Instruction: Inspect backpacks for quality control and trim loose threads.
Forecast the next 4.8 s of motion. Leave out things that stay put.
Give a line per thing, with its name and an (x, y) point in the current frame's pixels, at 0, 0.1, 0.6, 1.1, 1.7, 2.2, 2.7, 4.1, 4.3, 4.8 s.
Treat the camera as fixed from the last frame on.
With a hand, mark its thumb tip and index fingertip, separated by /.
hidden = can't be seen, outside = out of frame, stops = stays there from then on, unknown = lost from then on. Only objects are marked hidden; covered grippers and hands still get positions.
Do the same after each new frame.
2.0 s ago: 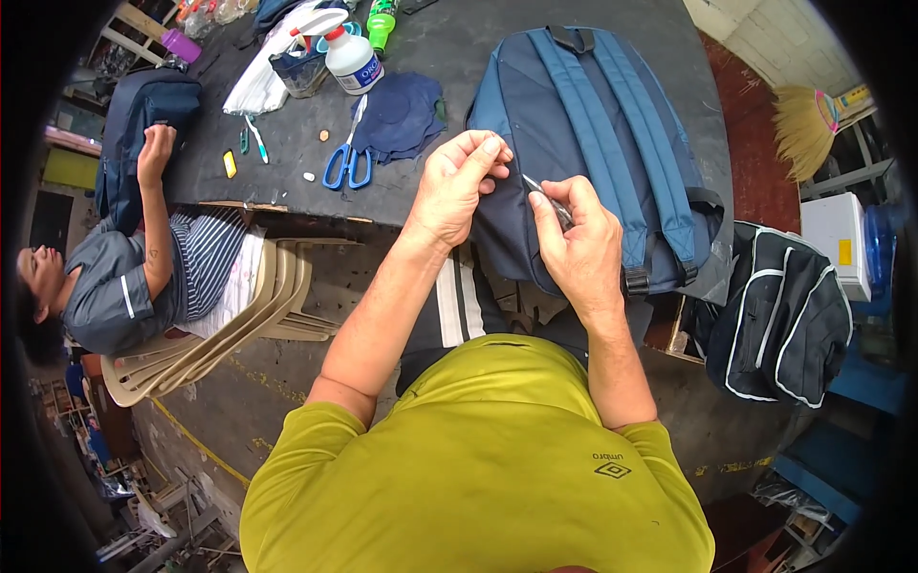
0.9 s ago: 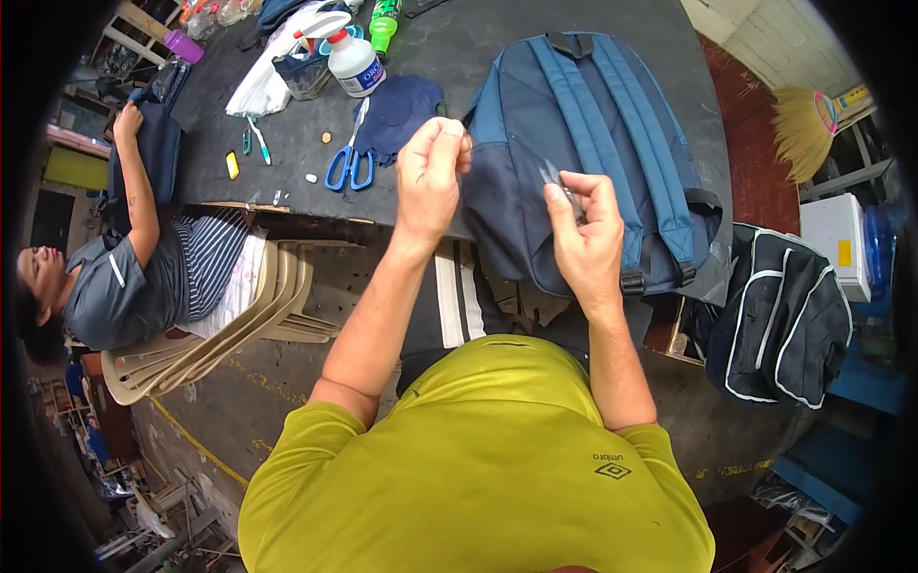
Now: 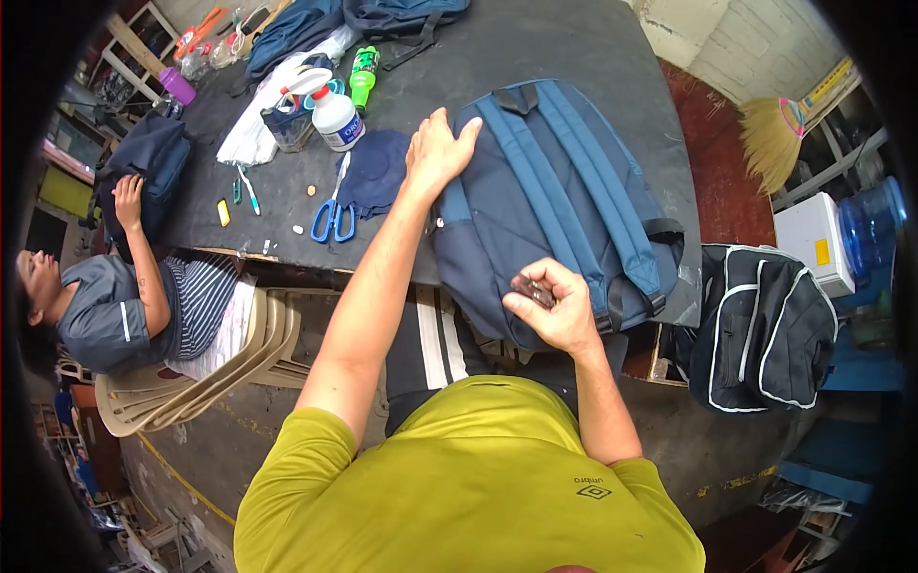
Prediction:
blue and navy backpack: (552, 212) (552, 211) (554, 206) (533, 207) (534, 153) (479, 207) stops
metal thread snips: (534, 291) (536, 304) (709, 189) (724, 147) (708, 196) (648, 278) (649, 254) (643, 257) stops
left hand: (476, 123)/(438, 110) (476, 114)/(441, 108) (480, 87)/(490, 79) (469, 75)/(478, 63) outside (580, 238)/(595, 219) (617, 236)/(633, 214) (621, 219)/(615, 229) stops
right hand: (506, 295)/(523, 282) (507, 316)/(525, 304) (685, 176)/(685, 171) (703, 146)/(690, 155) (677, 174)/(677, 169) (626, 265)/(629, 260) (635, 242)/(631, 241) (635, 251)/(647, 247) stops

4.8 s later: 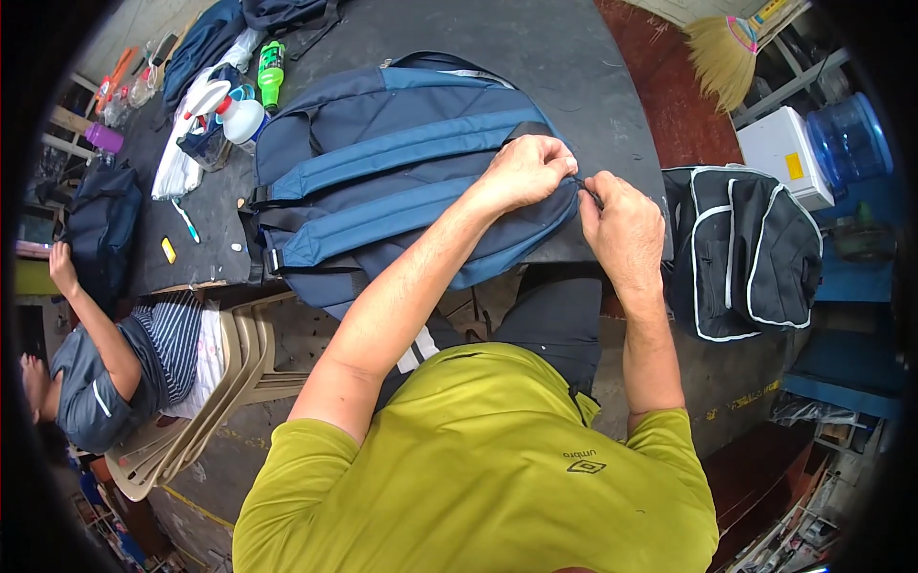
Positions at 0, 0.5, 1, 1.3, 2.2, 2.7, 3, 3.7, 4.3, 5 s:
blue and navy backpack: (409, 180) (404, 171) (383, 151) (434, 84) (488, 144) (458, 146) (451, 151) (478, 122) outside outside
metal thread snips: (590, 192) (656, 201) (658, 221) (697, 217) (665, 204) (662, 204) (661, 204) (658, 203) (661, 222) hidden
left hand: (568, 162)/(564, 171) (500, 190)/(477, 188) (400, 192)/(416, 137) outside (476, 285)/(473, 224) (459, 293)/(472, 240) (431, 266)/(468, 235) (462, 132)/(469, 121) unknown
right hand: (586, 193)/(596, 189) (645, 191)/(657, 185) (642, 210)/(651, 205) (685, 205)/(691, 194) (652, 184)/(651, 190) (546, 23)/(555, 28) (612, 124)/(606, 148) (645, 189)/(633, 180) (642, 208)/(637, 195) (731, 227)/(763, 234)

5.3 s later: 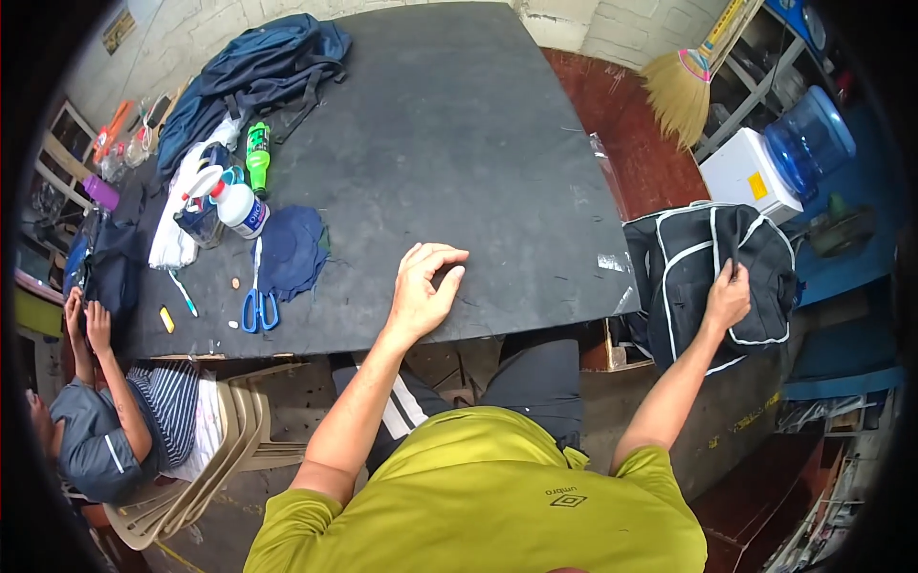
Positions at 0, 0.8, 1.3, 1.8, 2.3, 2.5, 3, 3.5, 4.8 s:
black backpack with white piping: (710, 284) (539, 215) (472, 210) (461, 205) (451, 214) (405, 202) (397, 207) stops
metal thread snips: hidden hidden (614, 276) (588, 277) (497, 308) (504, 263) (484, 273) (486, 277) (467, 287)
left hand: (457, 270)/(462, 254) (377, 252)/(362, 215) (398, 273)/(387, 225) (390, 305)/(387, 295) (392, 301)/(396, 302) (401, 305)/(407, 306) (424, 303)/(418, 292) (427, 262)/(426, 268) (422, 262)/(425, 270)
right hand: (729, 261)/(734, 261) (507, 344)/(492, 318) (604, 266)/(607, 266) (571, 263)/(577, 267) (482, 303)/(489, 294) (485, 257)/(500, 258) (450, 274)/(453, 282) (454, 278)/(454, 280) (453, 287)/(464, 275)

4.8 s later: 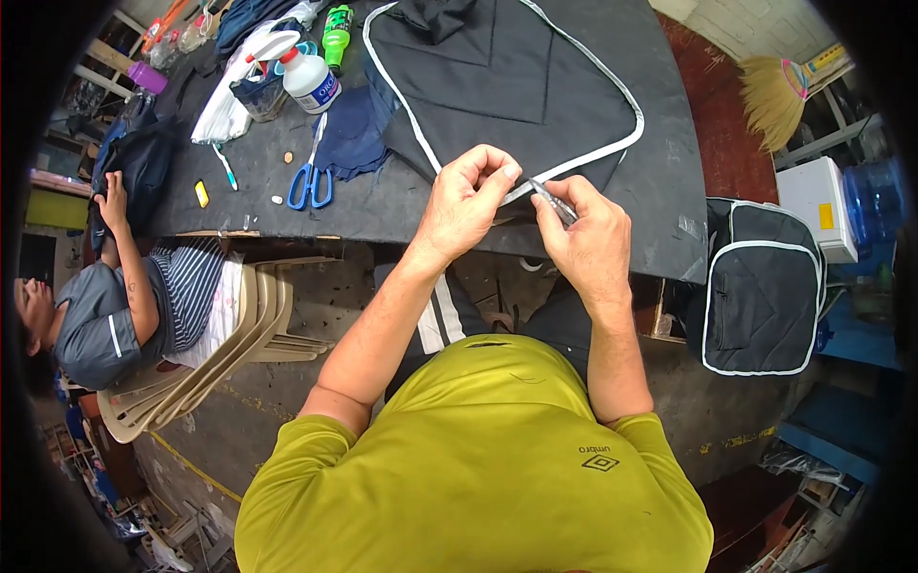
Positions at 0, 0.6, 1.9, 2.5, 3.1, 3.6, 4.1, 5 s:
metal thread snips: (555, 203) (554, 195) (579, 190) (564, 167) (556, 164) (576, 162) (586, 155) (604, 98)
left hand: (514, 164)/(513, 174) (499, 194)/(498, 184) (508, 176)/(502, 179) (512, 178)/(506, 179) (506, 175)/(502, 176) (505, 172)/(501, 173) (511, 159)/(508, 162) (508, 138)/(505, 143)
right hand: (541, 198)/(554, 190) (527, 192)/(524, 194) (561, 198)/(576, 175) (541, 184)/(555, 170) (532, 187)/(544, 171) (557, 182)/(566, 170) (573, 167)/(583, 159) (578, 109)/(580, 104)

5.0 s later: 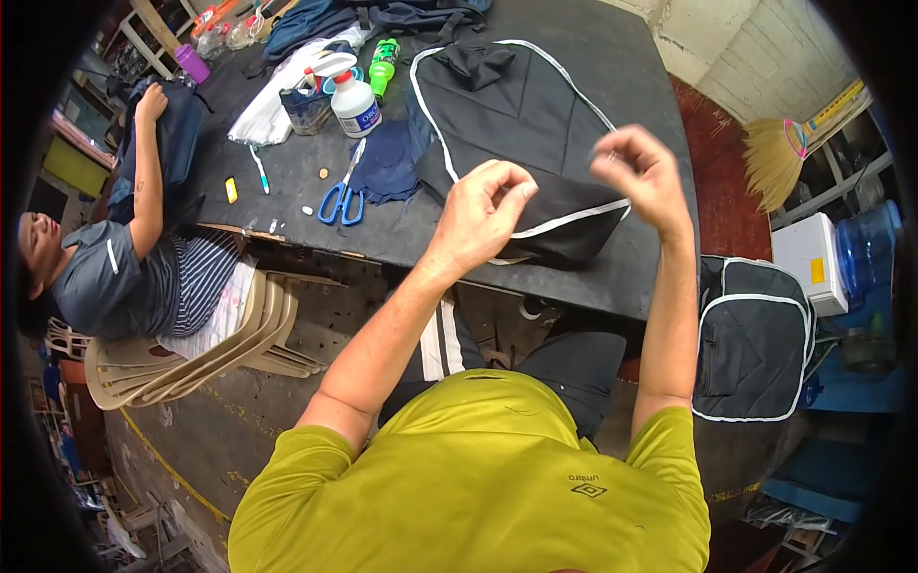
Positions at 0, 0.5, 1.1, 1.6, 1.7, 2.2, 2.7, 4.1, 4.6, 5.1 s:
metal thread snips: (614, 156) (573, 236) (569, 231) (573, 234) (569, 237) (563, 260) (557, 255) (555, 292) (563, 249) (561, 255)
left hand: (529, 185)/(525, 189) (489, 214)/(482, 257) (493, 231)/(481, 236) (502, 198)/(501, 202) (495, 194)/(497, 201) (511, 224)/(511, 216) (512, 225)/(510, 221) (470, 222)/(462, 228) (508, 234)/(513, 247) (516, 249)/(504, 225)
right hand: (591, 165)/(593, 160) (546, 228)/(542, 246) (545, 220)/(547, 240) (544, 225)/(543, 237) (548, 227)/(546, 239) (550, 255)/(561, 248) (543, 249)/(560, 249) (520, 279)/(535, 290) (534, 244)/(529, 245) (536, 245)/(530, 247)

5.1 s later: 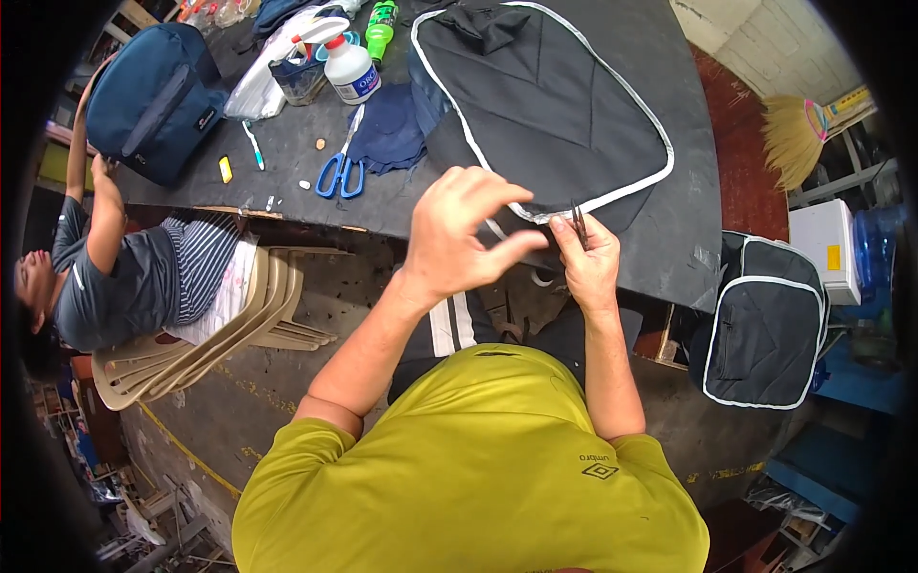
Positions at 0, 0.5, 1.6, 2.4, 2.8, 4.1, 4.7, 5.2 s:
metal thread snips: (579, 228) (599, 233) (580, 238) (581, 234) (581, 234) (586, 209) (612, 222) (637, 216)
left hand: (533, 224)/(520, 197) (532, 218)/(524, 206) (530, 207)/(526, 207) (530, 203)/(530, 201) (507, 188)/(509, 188) (510, 177)/(515, 193) (547, 191)/(551, 203) (592, 199)/(599, 186)
right hand: (553, 216)/(546, 219) (586, 224)/(595, 217) (567, 232)/(581, 223) (566, 227)/(578, 221) (568, 228)/(576, 223) (575, 205)/(582, 187) (580, 210)/(583, 218) (619, 207)/(613, 218)

